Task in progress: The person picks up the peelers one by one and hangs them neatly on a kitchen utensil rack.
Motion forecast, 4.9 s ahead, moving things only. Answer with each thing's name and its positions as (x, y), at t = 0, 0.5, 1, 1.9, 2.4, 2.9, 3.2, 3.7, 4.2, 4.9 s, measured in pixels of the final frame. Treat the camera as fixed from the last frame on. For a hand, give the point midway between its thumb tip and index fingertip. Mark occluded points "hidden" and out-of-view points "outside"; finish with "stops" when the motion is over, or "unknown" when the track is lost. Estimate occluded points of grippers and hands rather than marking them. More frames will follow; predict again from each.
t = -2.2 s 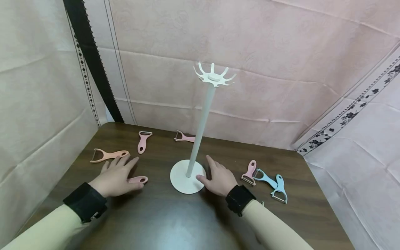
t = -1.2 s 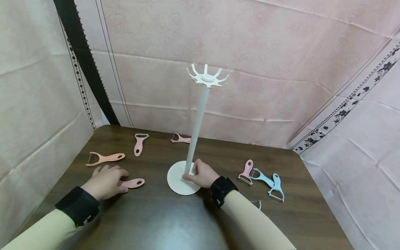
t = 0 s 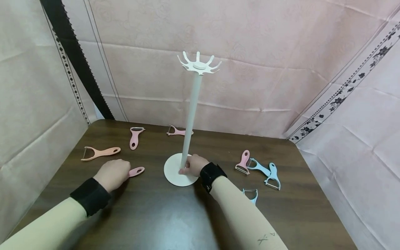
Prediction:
pink peeler: (132, 172) (131, 171) (139, 149) (178, 82) (189, 62) (190, 61) (192, 61) (191, 76) (190, 80) (190, 80)
left hand: (124, 175) (121, 175) (133, 153) (177, 87) (190, 75) (191, 76) (191, 76) (191, 84) (182, 102) (176, 132)

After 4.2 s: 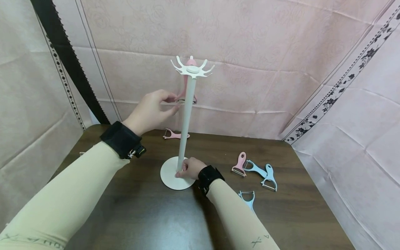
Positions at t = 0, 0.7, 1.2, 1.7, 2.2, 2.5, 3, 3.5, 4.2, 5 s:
pink peeler: (174, 135) (174, 135) (180, 134) (179, 135) (174, 140) (174, 142) (169, 143) (164, 130) (164, 101) (171, 65)
left hand: (177, 104) (172, 135) (176, 138) (174, 142) (167, 145) (167, 144) (162, 145) (159, 135) (163, 104) (172, 72)

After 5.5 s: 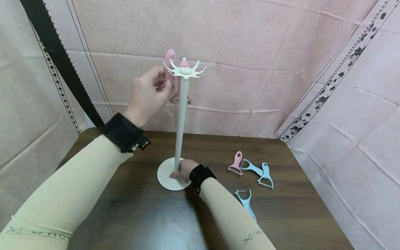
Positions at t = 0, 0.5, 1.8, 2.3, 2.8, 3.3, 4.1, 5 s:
pink peeler: (168, 72) (170, 80) (172, 84) stops
pink peeler: (128, 143) (128, 143) (128, 143) (128, 143) (128, 143) (128, 143) (132, 146) (137, 149)
left hand: (169, 78) (169, 86) (169, 95) (148, 103) (138, 124) (129, 138) (128, 146) (131, 147)

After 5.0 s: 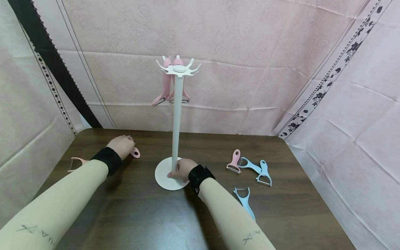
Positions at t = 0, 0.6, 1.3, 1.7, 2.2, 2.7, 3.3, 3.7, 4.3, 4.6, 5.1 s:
pink peeler: (133, 149) (135, 151) (134, 153) (134, 155) (134, 157) (131, 128) (141, 104) (139, 84) (149, 72) (154, 77) (159, 80)
left hand: (128, 148) (127, 150) (128, 154) (130, 157) (132, 157) (129, 132) (138, 110) (134, 92) (146, 80) (148, 84) (152, 92)

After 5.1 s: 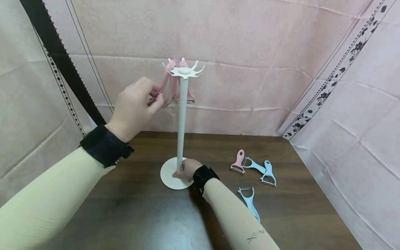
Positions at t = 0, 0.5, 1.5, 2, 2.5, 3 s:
pink peeler: (164, 81) (167, 83) (165, 87) (169, 89) stops
orange peeler: (112, 158) (112, 158) (112, 158) (112, 158) (112, 158) (104, 160)
left hand: (158, 93) (163, 94) (160, 97) (141, 112) (116, 137) (102, 159)

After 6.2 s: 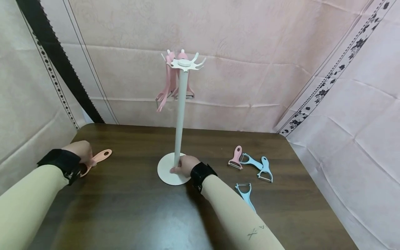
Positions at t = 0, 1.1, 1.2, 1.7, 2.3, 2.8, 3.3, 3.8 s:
orange peeler: (94, 160) (112, 117) (114, 110) (128, 86) (152, 83) (162, 86) (165, 86) (165, 86)
left hand: (90, 165) (110, 120) (112, 114) (126, 89) (150, 87) (158, 90) (161, 93) (162, 94)

